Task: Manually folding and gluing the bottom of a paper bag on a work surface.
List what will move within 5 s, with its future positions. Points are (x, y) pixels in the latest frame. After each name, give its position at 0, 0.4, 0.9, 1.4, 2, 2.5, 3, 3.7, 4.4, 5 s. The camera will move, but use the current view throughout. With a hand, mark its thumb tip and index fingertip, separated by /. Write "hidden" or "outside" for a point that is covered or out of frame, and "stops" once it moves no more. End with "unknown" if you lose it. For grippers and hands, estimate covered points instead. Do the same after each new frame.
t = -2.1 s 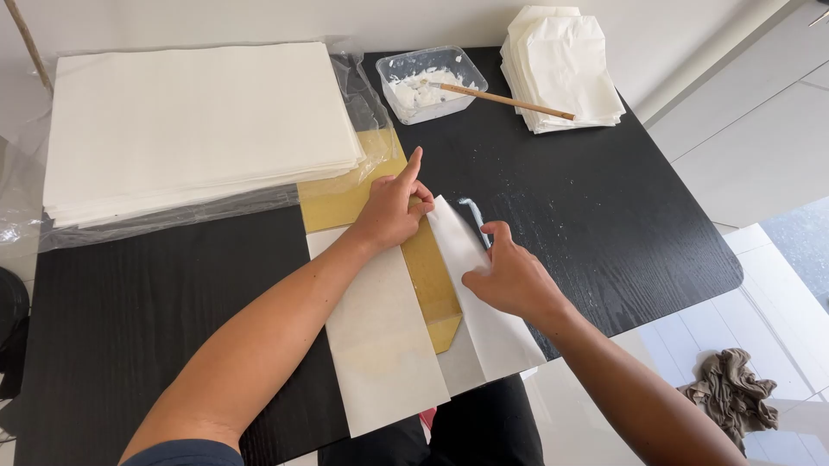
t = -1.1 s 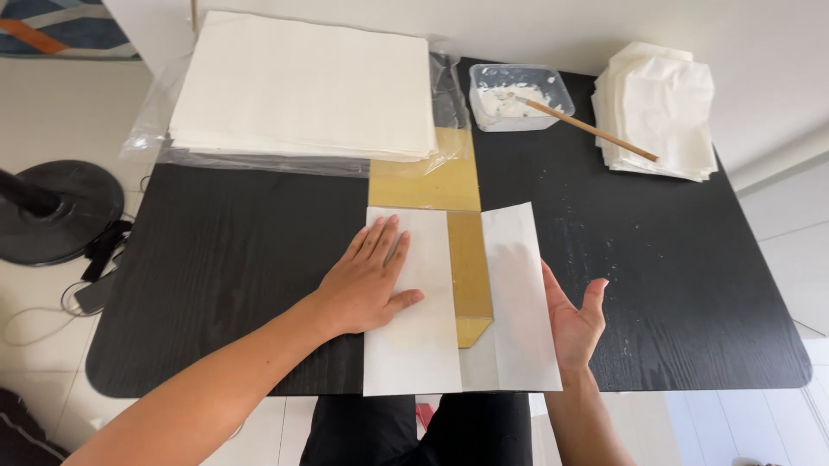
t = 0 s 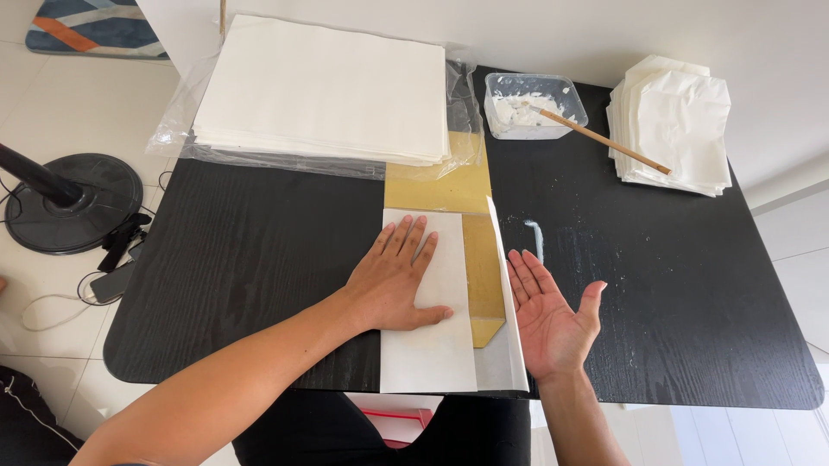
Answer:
left hand: (450, 311)/(431, 239) (450, 312)/(430, 237) (449, 312)/(429, 238) (449, 319)/(427, 237) (441, 327)/(459, 279) (438, 403)/(460, 365) (439, 428)/(439, 361) (427, 415)/(413, 330) (429, 399)/(412, 326) (406, 379)/(412, 322)
right hand: (610, 288)/(528, 253) (610, 288)/(532, 250) (603, 277)/(531, 240) (553, 247)/(483, 244) (489, 175)/(462, 217) (487, 186)/(475, 195) (460, 384)/(453, 321) (458, 368)/(459, 296) (457, 296)/(458, 240) (483, 392)/(476, 336)

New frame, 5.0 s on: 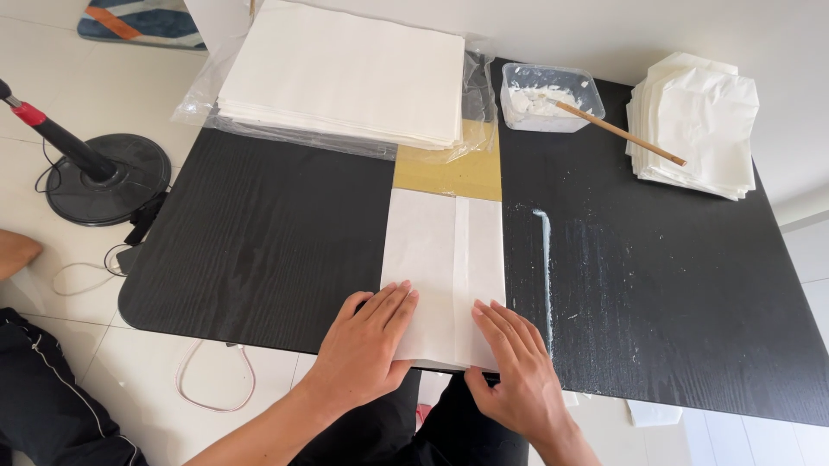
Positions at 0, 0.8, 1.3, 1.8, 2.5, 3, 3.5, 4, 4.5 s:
white paper sheet folded into a bag: (443, 280) (442, 290) (439, 299) stops
yellow template board: (448, 160) (444, 167) (446, 179) stops
left hand: (405, 351)/(412, 294) (395, 336)/(413, 297) (402, 314)/(417, 283) (407, 297)/(396, 259) (430, 313)/(430, 313) (436, 312)/(449, 282) (434, 319)/(455, 289) (462, 307)/(460, 288) (425, 321)/(431, 268)
right hand: (481, 369)/(475, 312) (495, 358)/(480, 307) (460, 346)/(480, 303) (480, 325)/(483, 299) (487, 328)/(483, 308) (481, 337)/(483, 311) (473, 335)/(483, 306) (457, 338)/(484, 289) (462, 342)/(479, 294)

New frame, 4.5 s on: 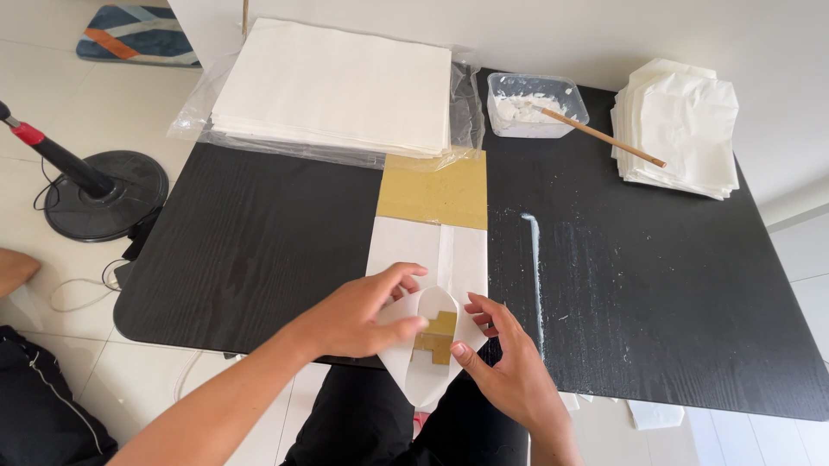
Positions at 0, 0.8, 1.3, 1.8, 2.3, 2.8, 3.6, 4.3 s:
left hand: (415, 328)/(421, 276) (410, 306)/(425, 283) (423, 323)/(433, 299) (423, 329)/(449, 303) (427, 298)/(425, 300) (427, 286)/(429, 297) (442, 291)/(442, 274) (425, 311)/(425, 288)
right hand: (454, 348)/(470, 300) (468, 331)/(462, 310) (466, 338)/(474, 305) (466, 339)/(470, 309) (466, 312)/(462, 313) (450, 299)/(446, 299) (458, 303)/(457, 291) (463, 311)/(471, 294)

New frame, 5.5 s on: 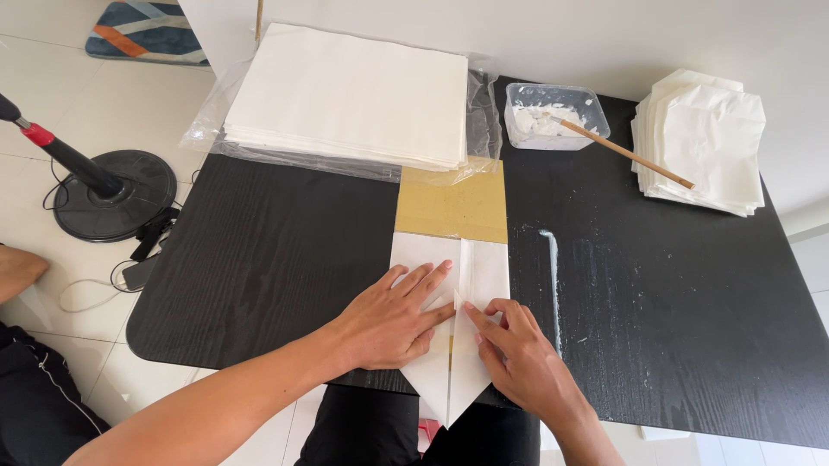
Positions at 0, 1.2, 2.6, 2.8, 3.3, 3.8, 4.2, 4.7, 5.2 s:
white paper sheet folded into a bag: (449, 318) (447, 321) (442, 301) (443, 303) (439, 317) (445, 331) stops
left hand: (428, 331)/(449, 303) (427, 336)/(441, 291) (436, 379)/(426, 315) (439, 395)/(428, 319) (414, 403)/(421, 374) (421, 395)/(417, 397) (429, 365)/(419, 319) (430, 369)/(423, 342) (432, 373)/(432, 342)
right hand: (483, 341)/(465, 311) (473, 332)/(457, 301) (442, 387)/(460, 327) (434, 421)/(459, 326) (447, 414)/(446, 390) (462, 407)/(458, 395) (456, 374)/(475, 351) (452, 373)/(465, 344) (454, 378)/(465, 352)

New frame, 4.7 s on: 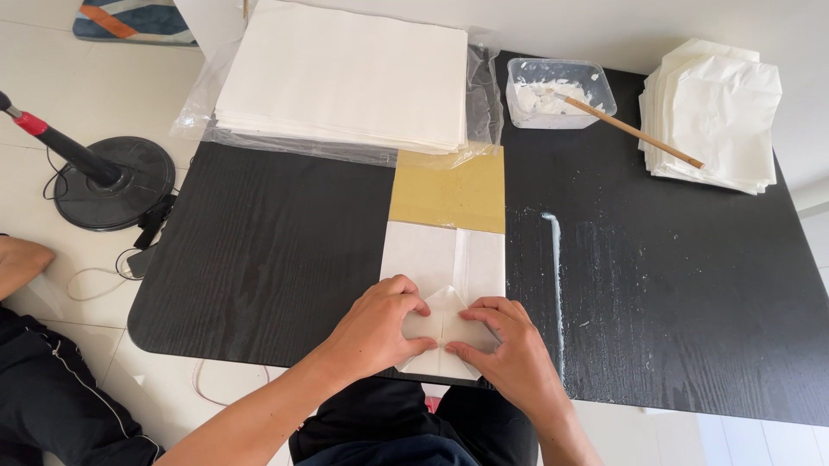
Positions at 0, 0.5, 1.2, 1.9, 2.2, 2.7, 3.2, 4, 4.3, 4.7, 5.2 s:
white paper sheet folded into a bag: (443, 300) (441, 305) (439, 304) (435, 311) (436, 313) (439, 307) (448, 287) (446, 286) (446, 276) (447, 275) (449, 283)
wooden glue brush: (628, 129) (628, 129) (628, 129) (628, 129) (628, 129) (628, 129) (628, 129) (620, 131) (640, 94) (622, 88) (656, 79)
left hand: (427, 346)/(421, 321) (429, 351)/(429, 321) (421, 351)/(417, 351) (420, 355)/(427, 338) (417, 371)/(428, 346) (412, 373)/(425, 340) (423, 325)/(440, 291) (438, 300)/(418, 290) (444, 298)/(420, 290) stops
right hand: (450, 351)/(463, 322) (452, 355)/(462, 330) (453, 362)/(445, 345) (438, 373)/(431, 355) (430, 401)/(429, 361) (452, 389)/(457, 344) (487, 337)/(481, 290) (623, 149)/(645, 116) (635, 95)/(628, 93) (610, 91)/(607, 92) (664, 71)/(653, 79)

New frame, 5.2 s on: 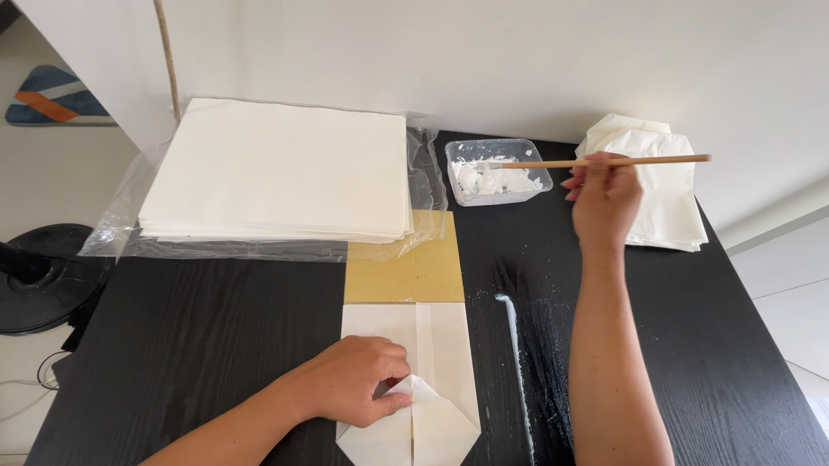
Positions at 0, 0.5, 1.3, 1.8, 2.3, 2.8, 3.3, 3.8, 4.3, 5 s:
wooden glue brush: (593, 163) (612, 167) (477, 299) (536, 311) (530, 339) (560, 413) (557, 427) outside outside (544, 455)
left hand: (403, 401)/(377, 398) (394, 394)/(379, 385) (385, 376)/(378, 386) (381, 379)/(374, 387) (383, 380)/(379, 386) (387, 378)/(380, 382) (384, 378)/(377, 382) (383, 379)/(378, 385) (390, 369)/(387, 389) (401, 357)/(385, 387)
right hand: (600, 153)/(591, 159) (605, 175)/(608, 153) (457, 332)/(449, 328) (486, 322)/(483, 326) (488, 337)/(487, 339) (509, 394)/(526, 384) (506, 402)/(523, 391) (544, 438)/(564, 427) (455, 444)/(467, 443) (501, 425)/(514, 417)

